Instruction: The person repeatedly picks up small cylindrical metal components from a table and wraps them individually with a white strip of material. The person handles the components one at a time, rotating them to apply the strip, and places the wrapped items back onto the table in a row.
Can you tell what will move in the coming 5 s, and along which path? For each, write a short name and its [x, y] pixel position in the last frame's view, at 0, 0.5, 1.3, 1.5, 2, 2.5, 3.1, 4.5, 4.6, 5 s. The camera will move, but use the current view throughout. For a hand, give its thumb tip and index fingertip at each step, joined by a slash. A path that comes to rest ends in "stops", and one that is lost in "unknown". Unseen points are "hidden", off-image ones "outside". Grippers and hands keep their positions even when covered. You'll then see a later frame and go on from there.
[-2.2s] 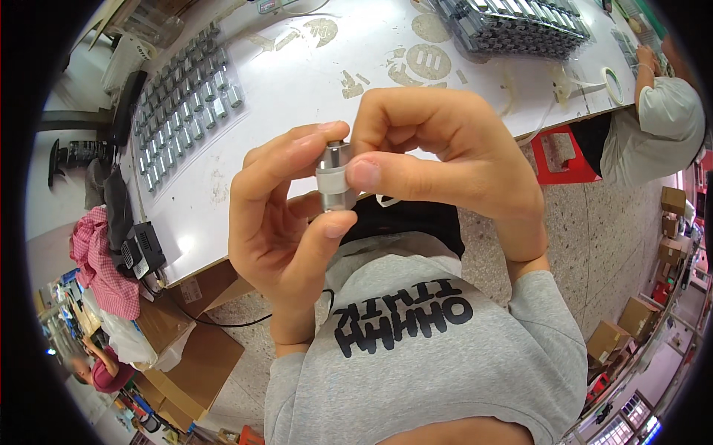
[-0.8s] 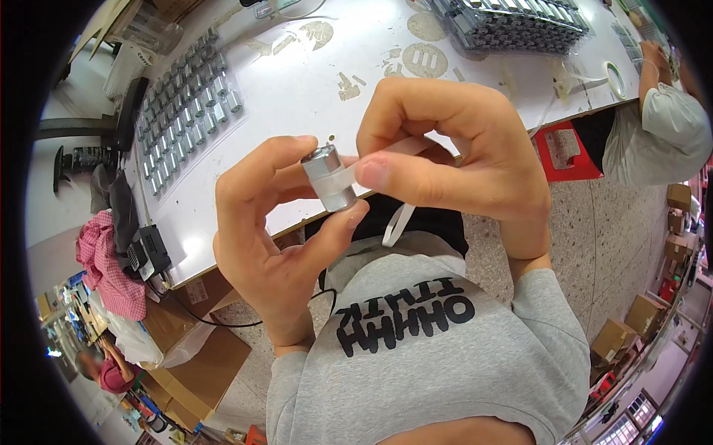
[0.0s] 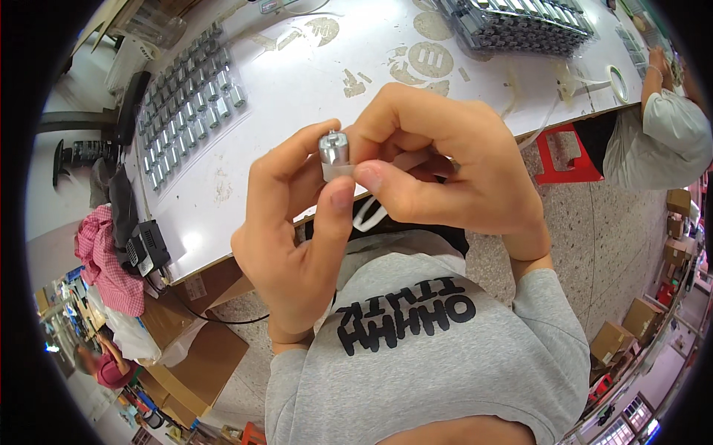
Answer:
small silver metal motor: [335, 157] [333, 159] [141, 113] [144, 114] hidden hidden hidden hidden hidden hidden
long white tape strip: [370, 216] [361, 181] [352, 145] [349, 142] hidden hidden hidden hidden [376, 170] [372, 167]
left hand: [340, 179]/[312, 135] [329, 173]/[340, 145] [141, 112]/[135, 117] [145, 113]/[139, 116] [145, 105]/[143, 99] [150, 106]/[145, 98] outside unknown
right hand: [370, 177]/[371, 163] [345, 183]/[340, 187] [321, 143]/[317, 138] [320, 144]/[314, 137] [320, 147]/[317, 140] [309, 142]/[311, 137] [351, 115]/[350, 132] [377, 110]/[374, 116] [371, 112]/[368, 118] [372, 108]/[368, 116]

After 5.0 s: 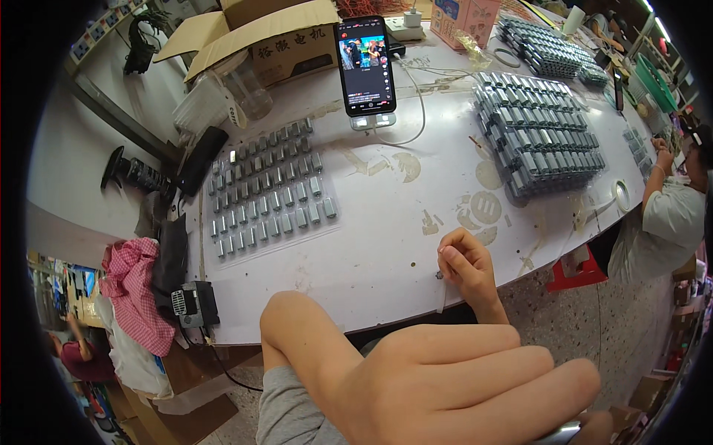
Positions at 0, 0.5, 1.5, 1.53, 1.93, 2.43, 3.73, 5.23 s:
small silver metal motor: [560, 434] [571, 421] [561, 349] [544, 344] [403, 292] [448, 302] [472, 316] [466, 322]
long white tape strip: [441, 293] [445, 293] [470, 294] [471, 294] [482, 294] [554, 286] hidden [470, 362]
left hand: [532, 434]/[554, 410] [574, 427]/[590, 403] [541, 337]/[594, 285] [537, 329]/[589, 275] [389, 316]/[423, 259] [445, 317]/[456, 285] [467, 334]/[477, 296] [468, 339]/[460, 299]
right hand: [448, 249]/[443, 253] [448, 250]/[443, 254] [446, 249]/[442, 250] [447, 248]/[442, 248] [485, 299]/[471, 281] [487, 324]/[479, 321] [490, 312]/[483, 312] [491, 322]/[480, 326]

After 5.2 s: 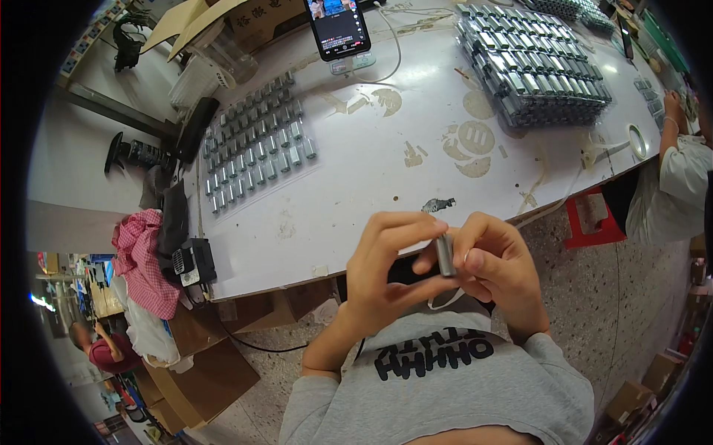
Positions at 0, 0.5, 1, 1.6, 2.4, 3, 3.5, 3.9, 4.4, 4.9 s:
small silver metal motor: [444, 255] [408, 240] [413, 248] [402, 242] [405, 238] [393, 212] [390, 222] [400, 239] [409, 209] [398, 225]
long white tape strip: [446, 303] [441, 282] [464, 284] [454, 289] [430, 260] [418, 240] [420, 245] [430, 251] [428, 253] [445, 246]
left hand: [451, 278]/[430, 224] [432, 263]/[400, 207] [428, 270]/[421, 213] [403, 266]/[402, 209] [423, 265]/[403, 202] [403, 233]/[389, 184] [403, 256]/[373, 191] [401, 288]/[393, 167] [408, 229]/[372, 166] [413, 244]/[386, 198]
right hand: [470, 254]/[457, 258] [445, 248]/[448, 247] [431, 255]/[444, 249] [417, 246]/[432, 243] [422, 239]/[422, 236] [411, 215]/[418, 206] [416, 222]/[415, 219] [419, 230]/[393, 218] [417, 205]/[416, 218] [419, 219]/[422, 216]

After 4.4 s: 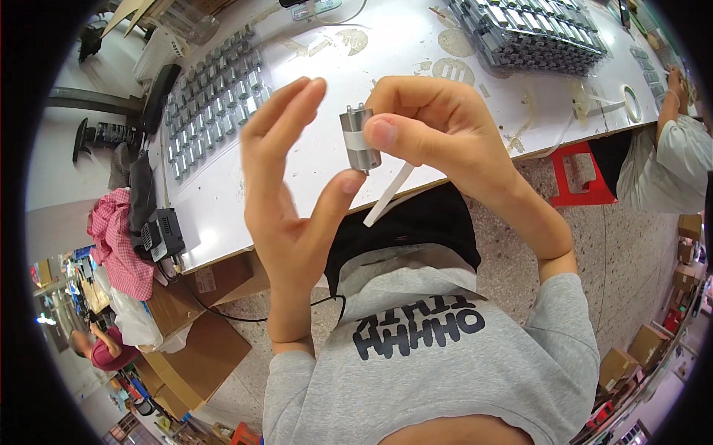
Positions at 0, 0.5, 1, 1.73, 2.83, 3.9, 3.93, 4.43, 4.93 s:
small silver metal motor: [360, 140] [352, 163] [343, 168] [339, 164] [378, 162] [362, 162] [360, 161] [352, 161] [361, 134]
long white tape strip: [388, 196] [411, 187] [399, 195] [391, 208] [437, 205] [418, 200] [416, 202] [403, 201] [409, 202]
left hand: [363, 168]/[315, 94] [374, 188]/[332, 130] [374, 199]/[309, 138] [372, 193]/[298, 138] [388, 188]/[364, 135] [379, 190]/[341, 124] [378, 189]/[339, 124] [383, 203]/[327, 124] [388, 185]/[329, 105]
right hand: [368, 133]/[372, 152] [374, 151]/[381, 152] [366, 162]/[366, 158] [360, 154]/[371, 145] [378, 170]/[403, 163] [393, 156]/[408, 153] [392, 156]/[409, 154] [372, 152]/[378, 159] [356, 150]/[373, 150]

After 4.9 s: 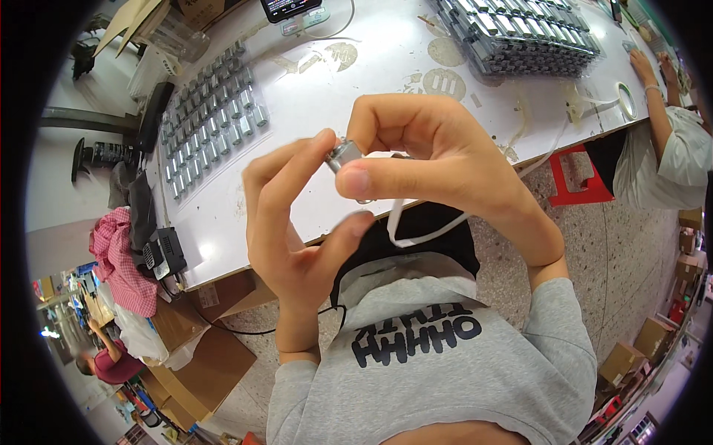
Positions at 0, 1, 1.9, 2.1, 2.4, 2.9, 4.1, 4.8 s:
small silver metal motor: [348, 165] [336, 197] [335, 179] [332, 182] [349, 201] [340, 212] [183, 131] [169, 118]
long white tape strip: [397, 231] [426, 211] [415, 171] [412, 186] hidden hidden [404, 211] [359, 156]
left hand: [377, 211]/[314, 138] [360, 222]/[318, 162] [344, 211]/[305, 138] [349, 199]/[312, 154] [349, 217]/[339, 185] [343, 220]/[342, 204] [191, 138]/[175, 129] [172, 125]/[167, 112]
right hand: [342, 185]/[360, 180] [374, 191]/[384, 180] [371, 173]/[372, 168] [371, 182]/[369, 176] [371, 216]/[359, 204] [357, 230]/[359, 231] [417, 224]/[412, 193] [367, 114]/[374, 123]

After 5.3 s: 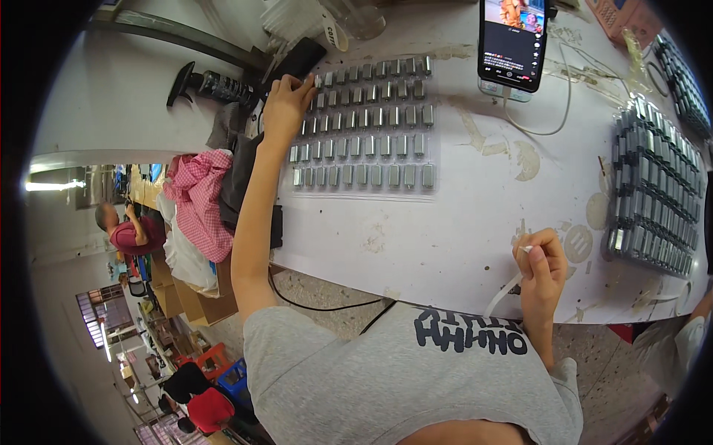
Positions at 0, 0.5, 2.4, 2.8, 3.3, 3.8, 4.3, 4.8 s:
small silver metal motor: hidden [310, 85] hidden hidden [484, 179] [431, 311] [467, 314] [490, 330]
long white tape strip: [504, 291] [509, 302] [514, 304] [514, 310] [514, 291] [499, 364] [551, 377] [509, 385]
left hand: [314, 91]/[313, 78] [316, 85]/[311, 77] [476, 78]/[489, 64] [487, 24]/[493, 7] [474, 194]/[489, 168] [427, 315]/[432, 306] [464, 320]/[472, 304] [491, 345]/[499, 311]
right hand: [534, 247]/[529, 251] [538, 241]/[533, 248] [544, 228]/[536, 227] [542, 230]/[534, 229] [568, 209]/[563, 211] [514, 329]/[510, 314] [491, 373]/[491, 360] [504, 373]/[506, 361]

